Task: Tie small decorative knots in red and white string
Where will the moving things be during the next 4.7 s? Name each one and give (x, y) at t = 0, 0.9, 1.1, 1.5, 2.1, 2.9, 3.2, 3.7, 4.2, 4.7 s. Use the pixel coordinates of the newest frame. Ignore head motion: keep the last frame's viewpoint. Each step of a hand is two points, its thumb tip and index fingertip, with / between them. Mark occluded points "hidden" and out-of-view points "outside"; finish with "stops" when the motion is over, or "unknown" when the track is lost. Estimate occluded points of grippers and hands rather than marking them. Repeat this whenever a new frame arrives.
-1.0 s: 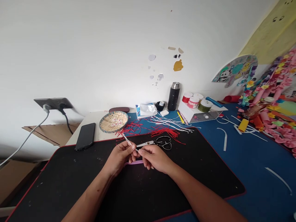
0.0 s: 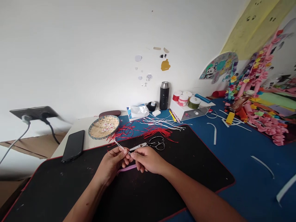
white ribbon strip: (127, 152) (126, 151) (126, 151) (126, 151) (121, 150) (121, 150) (122, 151) (125, 152) (128, 158) (133, 163)
left hand: (131, 150)/(130, 151) (127, 149)/(127, 149) (127, 150)/(128, 149) (128, 151)/(128, 150) (121, 149)/(123, 148) (122, 150)/(124, 149) (124, 150)/(125, 150) (126, 151)/(127, 150) (131, 157)/(132, 160) (137, 165)/(137, 169)
right hand: (130, 154)/(133, 163) (130, 156)/(130, 164) (130, 156)/(130, 163) (129, 156)/(130, 163) (130, 152)/(128, 161) (129, 153)/(130, 162) (129, 155)/(130, 162) (131, 159)/(130, 165) (133, 147)/(133, 154) (130, 149)/(134, 154)

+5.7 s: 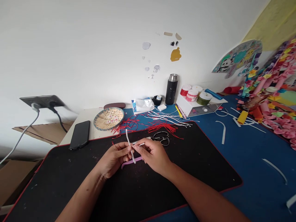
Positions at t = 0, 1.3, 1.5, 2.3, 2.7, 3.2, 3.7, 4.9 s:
left hand: (134, 148)/(134, 148) (129, 143)/(129, 143) (129, 142)/(129, 142) (130, 143)/(130, 142) (130, 143)/(130, 142) (132, 143)/(131, 144) stops
right hand: (135, 146)/(133, 148) (135, 154)/(126, 151) (132, 154)/(126, 150) (133, 148)/(136, 154) stops

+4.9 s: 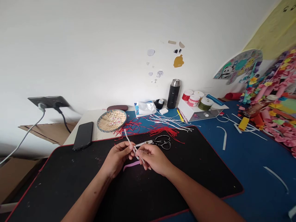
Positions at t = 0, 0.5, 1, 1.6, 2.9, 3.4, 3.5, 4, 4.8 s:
right hand: (135, 150)/(137, 157) (136, 148)/(138, 157) (135, 150)/(137, 159) (134, 152)/(139, 161) (132, 158)/(135, 161) (132, 158)/(136, 161) (134, 158)/(136, 161) (138, 157)/(139, 160) (137, 157)/(137, 161)

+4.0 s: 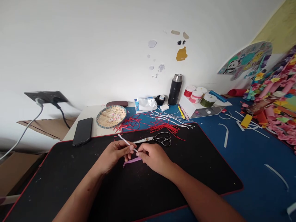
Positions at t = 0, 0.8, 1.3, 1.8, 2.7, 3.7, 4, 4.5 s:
white ribbon strip: (134, 149) (133, 149) (133, 149) (133, 149) (132, 149) (132, 142) (132, 142) (127, 139)
left hand: (136, 148)/(136, 147) (135, 148)/(135, 147) (136, 148)/(135, 148) (136, 146)/(135, 146) (133, 148)/(135, 147) (135, 141)/(135, 143) (133, 140)/(133, 142) (128, 137)/(128, 140)
right hand: (138, 153)/(138, 157) (137, 154)/(136, 158) (137, 154)/(136, 158) (137, 154)/(136, 158) (135, 152)/(136, 161) (135, 147)/(135, 156) (135, 148)/(135, 157) (136, 147)/(133, 153)

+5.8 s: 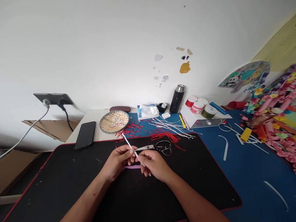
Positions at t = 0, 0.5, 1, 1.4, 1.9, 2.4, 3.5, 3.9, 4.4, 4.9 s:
left hand: (135, 150)/(137, 149) (134, 150)/(137, 149) (135, 150)/(138, 148) (137, 152)/(138, 150) (137, 152)/(139, 153) (138, 156)/(139, 160) (135, 149)/(136, 151) (137, 149)/(139, 150) (140, 151)/(141, 152) (137, 149)/(137, 149)
right hand: (137, 155)/(136, 162) (137, 157)/(135, 163) (137, 155)/(136, 161) (138, 155)/(136, 162) (136, 157)/(135, 163) (139, 147)/(138, 155) (135, 146)/(135, 153) (137, 150)/(140, 154) (137, 149)/(140, 154) (135, 150)/(139, 156)

